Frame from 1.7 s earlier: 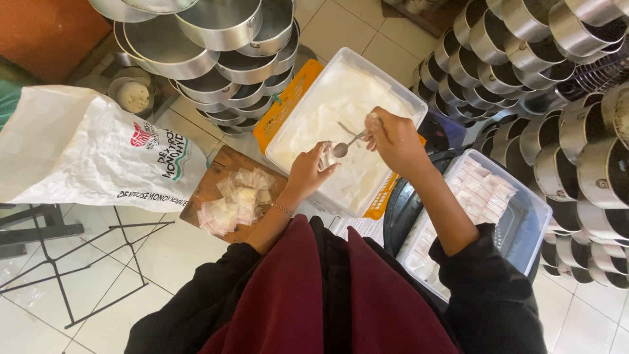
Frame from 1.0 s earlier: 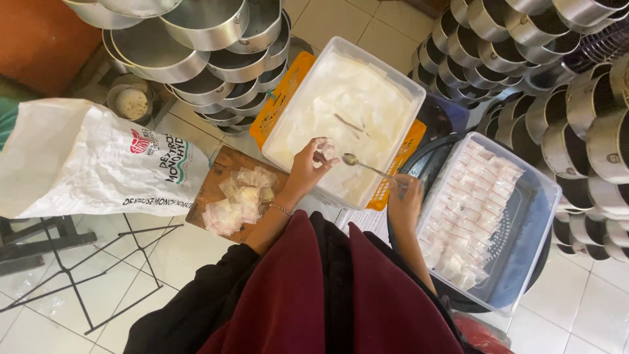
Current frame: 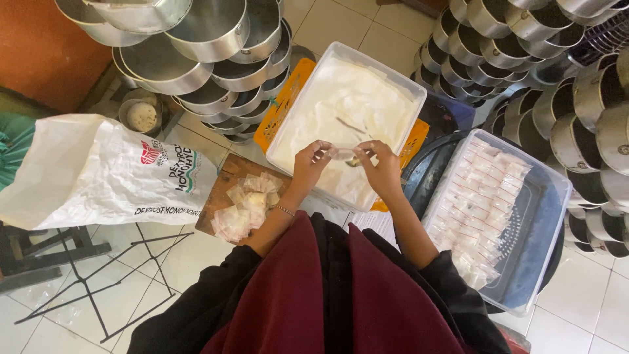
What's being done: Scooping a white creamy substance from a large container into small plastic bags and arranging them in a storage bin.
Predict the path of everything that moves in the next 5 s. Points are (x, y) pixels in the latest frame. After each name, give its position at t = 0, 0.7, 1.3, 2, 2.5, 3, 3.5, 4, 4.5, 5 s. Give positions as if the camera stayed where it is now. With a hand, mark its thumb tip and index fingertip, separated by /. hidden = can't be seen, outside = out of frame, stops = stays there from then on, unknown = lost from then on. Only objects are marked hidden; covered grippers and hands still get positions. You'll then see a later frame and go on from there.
small plastic zip bag: (342, 154) (350, 159) (355, 161) (395, 178) (459, 225) (540, 204) (572, 174) (561, 166) (565, 163) (567, 166)
left hand: (335, 152)/(333, 148) (348, 154)/(348, 155) (351, 154)/(351, 156) (387, 175)/(383, 173) (452, 214)/(450, 211) (524, 195)/(524, 189) (547, 165)/(547, 162) (538, 175)/(552, 167) (528, 176)/(540, 165) (521, 160)/(533, 137)
right hand: (356, 150)/(358, 149) (359, 154)/(360, 154) (365, 156)/(367, 159) (390, 170)/(390, 173) (455, 221)/(450, 220) (534, 205)/(533, 204) (559, 181)/(555, 181) (541, 173)/(544, 169) (544, 183)/(551, 166) (552, 143)/(567, 129)

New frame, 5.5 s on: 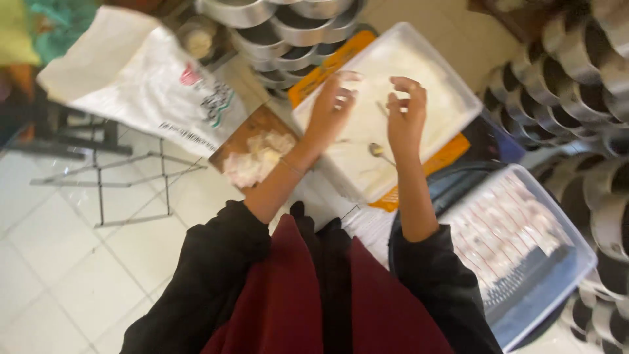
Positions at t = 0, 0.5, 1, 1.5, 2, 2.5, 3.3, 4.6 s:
small plastic zip bag: hidden hidden hidden (278, 127) (277, 129) (279, 126) (270, 122) (360, 157)
left hand: (355, 95)/(359, 77) (241, 130)/(243, 124) (268, 143)/(267, 144) (269, 134)/(265, 133) (271, 128)/(267, 126) (269, 131)/(266, 127) (277, 128)/(268, 121) (357, 159)/(359, 152)
right hand: (393, 92)/(394, 78) (264, 120)/(260, 111) (296, 137)/(298, 134) (283, 131)/(286, 121) (284, 136)/(286, 124) (283, 130)/(284, 117) (279, 127)/(282, 106) (363, 161)/(376, 148)

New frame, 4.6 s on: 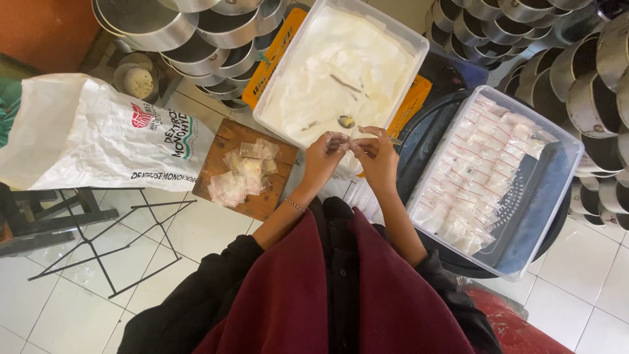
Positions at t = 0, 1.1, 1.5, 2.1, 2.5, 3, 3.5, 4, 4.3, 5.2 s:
metal spoon: (370, 132) (370, 132) (368, 132) (365, 132) (365, 136) (351, 123) (368, 92) (360, 93) (370, 98) (359, 109)
small plastic zip bag: (350, 146) (355, 150) (354, 145) (346, 144) (333, 141) (318, 140) (307, 136) (310, 137) (312, 137) (319, 122)
left hand: (347, 148)/(346, 140) (365, 167)/(362, 135) (360, 161)/(362, 134) (358, 152)/(353, 137) (343, 149)/(339, 131) (331, 146)/(322, 130) (324, 143)/(313, 125) (323, 146)/(315, 128) (326, 144)/(316, 129) (331, 131)/(322, 108)
right hand: (354, 149)/(363, 130) (367, 145)/(373, 138) (364, 146)/(369, 138) (377, 136)/(383, 129) (382, 147)/(391, 140) (369, 123)/(358, 123) (384, 100)/(375, 97) (384, 92)/(369, 92) (402, 97)/(385, 99) (409, 80)/(390, 101)

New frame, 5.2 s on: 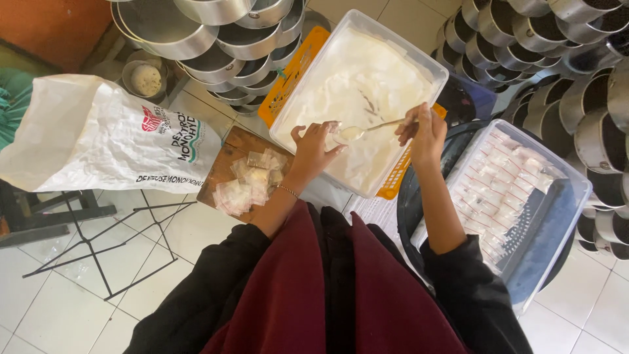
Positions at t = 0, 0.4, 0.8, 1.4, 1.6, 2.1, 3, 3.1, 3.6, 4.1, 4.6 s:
metal spoon: (375, 127) (364, 125) (362, 124) (360, 136) (333, 140) (361, 134) (365, 128) (359, 128) (349, 133) (376, 139) (354, 167)
small plastic zip bag: (334, 137) (339, 138) (336, 138) (301, 129) (298, 131) (300, 133) (329, 140) (329, 141) (330, 140) (330, 139) (336, 140)
left hand: (345, 147)/(338, 124) (348, 148)/(344, 124) (347, 148)/(340, 125) (320, 137)/(302, 118) (318, 137)/(300, 118) (320, 139)/(303, 118) (338, 150)/(331, 127) (339, 151)/(332, 128) (338, 150)/(333, 129) (338, 148)/(332, 127) (346, 150)/(338, 128)
right hand: (429, 103)/(408, 122) (391, 92)/(380, 117) (385, 92)/(375, 118) (386, 135)/(368, 138) (359, 134)/(344, 139) (402, 127)/(384, 133) (404, 98)/(388, 119) (390, 94)/(377, 119) (368, 105)/(364, 131) (388, 139)/(380, 143) (349, 181)/(357, 170)

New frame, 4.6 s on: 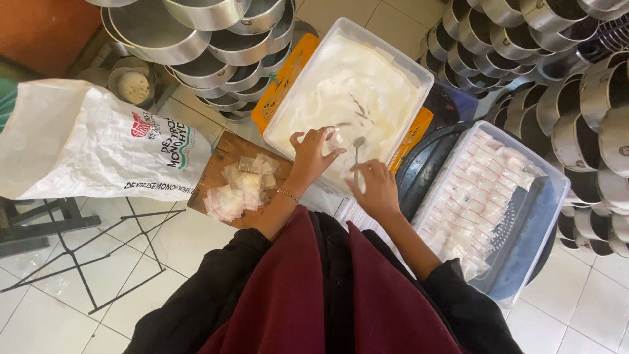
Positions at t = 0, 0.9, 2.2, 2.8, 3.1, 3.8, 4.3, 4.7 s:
small plastic zip bag: (333, 141) (343, 146) (352, 141) (357, 146) (357, 148) (355, 147) stops
left hand: (343, 150)/(336, 129) (334, 149)/(333, 141) (353, 142)/(354, 141) (358, 144)/(356, 143) (355, 143)/(353, 142) (353, 147)/(352, 147) stops
right hand: (346, 180)/(354, 171) (357, 150)/(360, 147) (358, 142)/(359, 143) (363, 143)/(364, 146) stops

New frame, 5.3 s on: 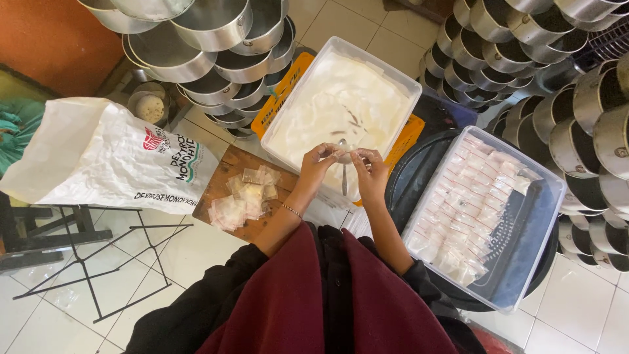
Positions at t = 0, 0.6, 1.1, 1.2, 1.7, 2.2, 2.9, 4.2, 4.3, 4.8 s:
small plastic zip bag: (345, 155) (344, 157) (347, 157) (347, 157) (355, 160) (386, 168) (453, 204) (528, 181) (527, 181) (519, 180)
left hand: (344, 155)/(343, 152) (343, 155)/(342, 152) (347, 156)/(345, 153) (347, 156)/(344, 154) (355, 158)/(353, 158) (382, 166)/(381, 163) (451, 194)/(451, 189) (527, 171)/(527, 169) stops
right hand: (352, 153)/(355, 153) (352, 154)/(354, 153) (351, 155)/(355, 154) (352, 155)/(356, 155) (368, 158)/(365, 159) (396, 171)/(392, 173) (459, 206)/(455, 206) (532, 187)/(533, 184) (532, 188)/(530, 186) (515, 187)/(517, 189)

